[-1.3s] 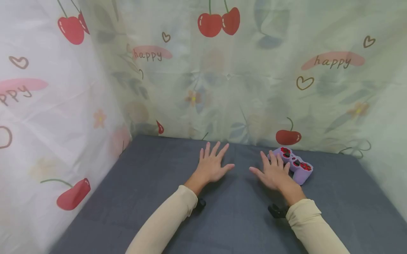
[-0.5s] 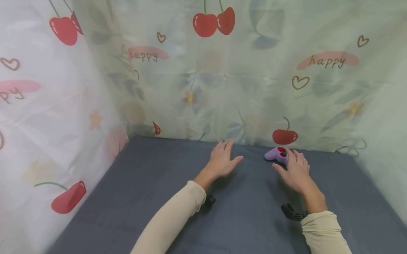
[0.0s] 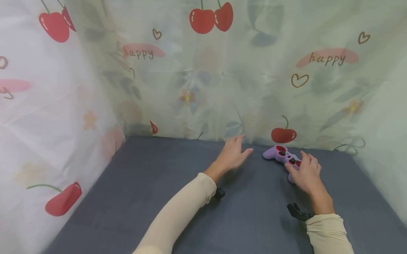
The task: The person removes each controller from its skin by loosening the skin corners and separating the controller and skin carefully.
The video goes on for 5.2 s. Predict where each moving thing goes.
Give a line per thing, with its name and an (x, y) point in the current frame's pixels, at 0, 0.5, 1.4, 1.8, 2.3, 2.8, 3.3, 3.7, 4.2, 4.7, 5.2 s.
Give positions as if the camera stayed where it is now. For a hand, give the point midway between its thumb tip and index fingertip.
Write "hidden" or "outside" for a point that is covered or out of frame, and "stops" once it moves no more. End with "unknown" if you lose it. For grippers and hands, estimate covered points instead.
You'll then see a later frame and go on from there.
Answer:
red game controller: (287, 157) (287, 157) (292, 156) (292, 156) (288, 156) (279, 153) (268, 152) (259, 148) (246, 146) (239, 147) (236, 149)
purple silicone controller skin: (285, 158) (285, 158) (293, 155) (293, 155) (290, 154) (281, 153) (270, 152) (260, 148) (245, 145) (237, 146) (233, 147)
left hand: (247, 141) (262, 139) (278, 147) (278, 150) (272, 152) (263, 150) (253, 150) (245, 146) (234, 144) (231, 140) (231, 140)
right hand: (292, 157) (300, 156) (298, 160) (296, 163) (293, 162) (284, 157) (274, 155) (267, 150) (257, 146) (251, 147) (250, 147)

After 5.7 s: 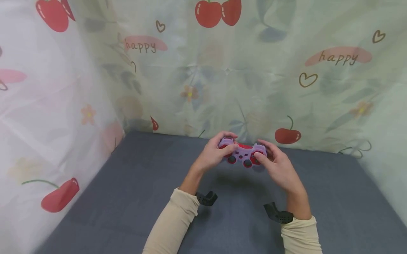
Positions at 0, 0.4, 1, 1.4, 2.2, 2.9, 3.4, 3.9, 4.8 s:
red game controller: (242, 153) (243, 153) (238, 156) (236, 156) (235, 158) (239, 166) (240, 170) (241, 174) (239, 173)
purple silicone controller skin: (242, 155) (242, 156) (238, 159) (236, 160) (234, 162) (236, 168) (237, 171) stops
left hand: (236, 141) (238, 142) (231, 142) (230, 140) (229, 142) (233, 148) (236, 152) (238, 155) (234, 155)
right hand: (254, 146) (253, 147) (244, 154) (240, 158) (240, 163) (242, 169) (243, 169) (246, 169) (248, 169)

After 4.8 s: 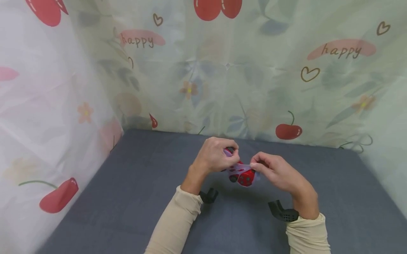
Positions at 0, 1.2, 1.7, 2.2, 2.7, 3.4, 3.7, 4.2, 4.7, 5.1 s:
red game controller: (240, 171) (240, 159) (236, 155) (236, 153) (237, 151) (247, 153) (248, 153) (255, 158) (254, 159) (252, 161)
purple silicone controller skin: (238, 169) (237, 161) (233, 158) (235, 156) (236, 155) (243, 156) (246, 158) (254, 162) stops
left hand: (235, 152) (229, 137) (226, 136) (223, 135) (224, 134) (242, 142) (243, 151) (247, 156) (247, 154) (245, 153)
right hand: (249, 166) (256, 164) (250, 164) (255, 154) (248, 150) (249, 148) (252, 150) (261, 151) (260, 154) (260, 157)

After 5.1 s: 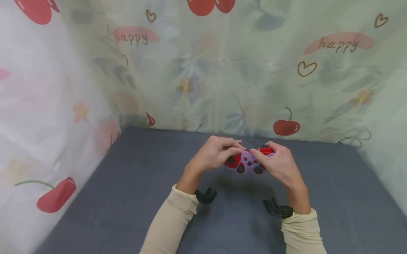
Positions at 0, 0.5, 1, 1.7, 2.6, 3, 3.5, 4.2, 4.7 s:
red game controller: (249, 158) (250, 161) (246, 162) (246, 161) (253, 154) (255, 150) (258, 147) (257, 143) (263, 145)
purple silicone controller skin: (248, 160) (248, 163) (245, 162) (245, 162) (251, 156) (253, 153) (257, 151) (255, 147) (261, 149)
left hand: (241, 151) (238, 148) (235, 145) (231, 143) (231, 141) (232, 141) (236, 145) (234, 140) (239, 139)
right hand: (257, 154) (256, 157) (253, 158) (254, 158) (262, 147) (268, 144) (273, 144) (270, 142) (275, 142)

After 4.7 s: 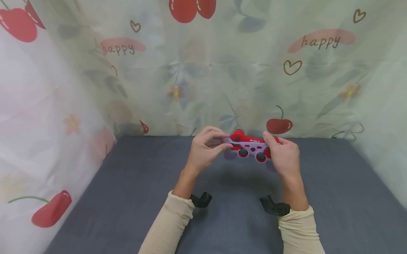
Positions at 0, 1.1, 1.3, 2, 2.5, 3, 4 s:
red game controller: (252, 145) (237, 141) (232, 139) (231, 140) (231, 140) (232, 140) (223, 129)
purple silicone controller skin: (251, 150) (237, 146) (232, 143) (230, 146) (230, 146) (231, 145) (223, 138)
left hand: (229, 141) (230, 139) (226, 137) (225, 139) (225, 137) (225, 138) (216, 129)
right hand: (265, 142) (257, 128) (246, 134) (241, 142) (241, 150) (238, 152) (233, 145)

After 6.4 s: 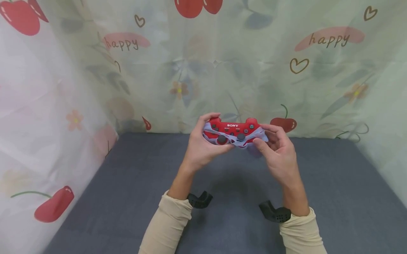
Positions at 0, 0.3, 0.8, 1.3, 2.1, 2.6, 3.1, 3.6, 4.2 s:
red game controller: (232, 131) (234, 132) (236, 133) (233, 132) (225, 127) (232, 132) (246, 139) (249, 139) (247, 141)
purple silicone controller skin: (235, 140) (237, 142) (239, 143) (236, 142) (230, 136) (235, 141) (246, 147) (250, 149) (248, 153)
left hand: (225, 129) (228, 131) (229, 131) (226, 130) (218, 126) (225, 130) (239, 137) (241, 145) (238, 150)
right hand: (255, 133) (258, 137) (260, 141) (259, 143) (252, 144) (256, 133) (258, 131) (264, 129) (255, 133)

